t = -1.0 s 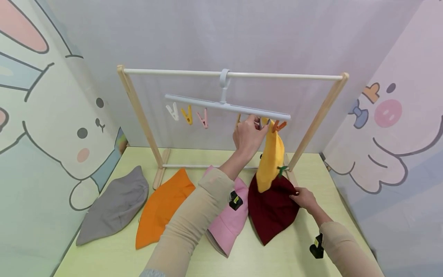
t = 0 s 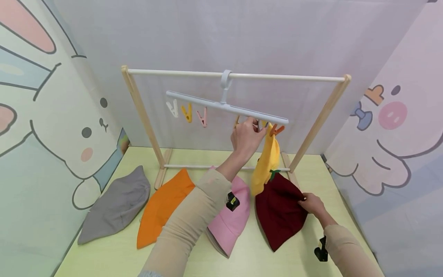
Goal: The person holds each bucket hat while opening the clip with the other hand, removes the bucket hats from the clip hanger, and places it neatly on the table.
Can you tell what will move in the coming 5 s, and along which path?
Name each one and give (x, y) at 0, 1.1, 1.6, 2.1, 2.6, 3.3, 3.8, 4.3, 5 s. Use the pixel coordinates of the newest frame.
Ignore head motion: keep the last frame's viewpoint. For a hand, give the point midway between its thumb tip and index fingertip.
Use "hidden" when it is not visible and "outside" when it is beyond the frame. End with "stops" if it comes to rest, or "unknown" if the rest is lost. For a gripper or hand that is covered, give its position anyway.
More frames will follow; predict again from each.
maroon bucket hat: (280, 209) (278, 210) (277, 219) stops
right hand: (303, 203) (305, 198) (304, 194) (300, 185) (294, 181) (279, 182) (270, 184) (267, 177) (269, 176)

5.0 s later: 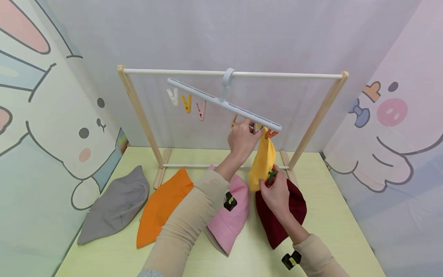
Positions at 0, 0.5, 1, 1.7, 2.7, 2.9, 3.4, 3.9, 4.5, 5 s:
yellow bucket hat: (263, 162) (262, 166) (263, 170) (266, 172) (270, 173) (269, 174) (269, 177) (266, 183) (262, 186) (259, 189)
left hand: (258, 129) (257, 130) (255, 130) (256, 130) (257, 133) (260, 136) (266, 140) (270, 143) stops
right hand: (269, 174) (271, 178) (275, 179) (282, 177) (286, 178) (285, 179) (284, 182) (281, 186) (274, 189) (270, 191)

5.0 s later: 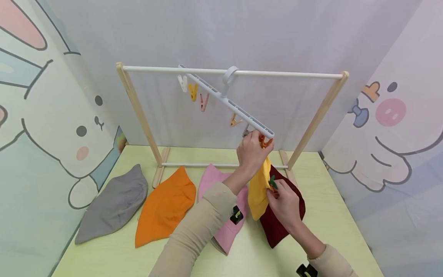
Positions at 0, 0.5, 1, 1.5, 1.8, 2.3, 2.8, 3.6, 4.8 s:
yellow bucket hat: (260, 189) (259, 189) (260, 188) (261, 189) (262, 188) (263, 189) (266, 194) (278, 190) (304, 178)
right hand: (270, 190) (270, 190) (273, 189) (275, 188) (276, 188) (278, 189) (281, 190) (296, 186) (330, 179)

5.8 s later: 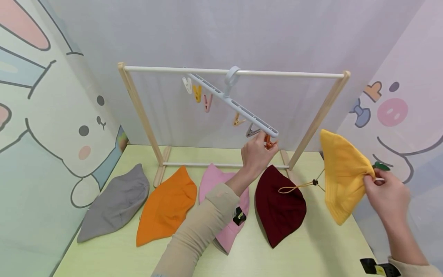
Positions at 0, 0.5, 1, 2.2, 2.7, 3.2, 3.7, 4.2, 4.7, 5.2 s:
yellow bucket hat: (345, 175) (357, 176) (350, 184) (328, 197) (330, 199) (330, 201) (328, 201) (326, 202) stops
right hand: (377, 176) (392, 176) (379, 182) (353, 192) (356, 196) (362, 198) (362, 204) (359, 207) (356, 211) (353, 207)

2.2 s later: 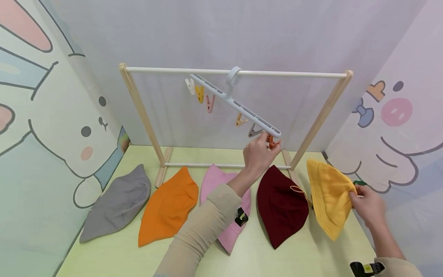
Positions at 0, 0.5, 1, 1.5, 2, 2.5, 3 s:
right hand: (357, 192) (359, 196) (365, 198) (365, 205) (362, 208) (359, 212) (356, 208)

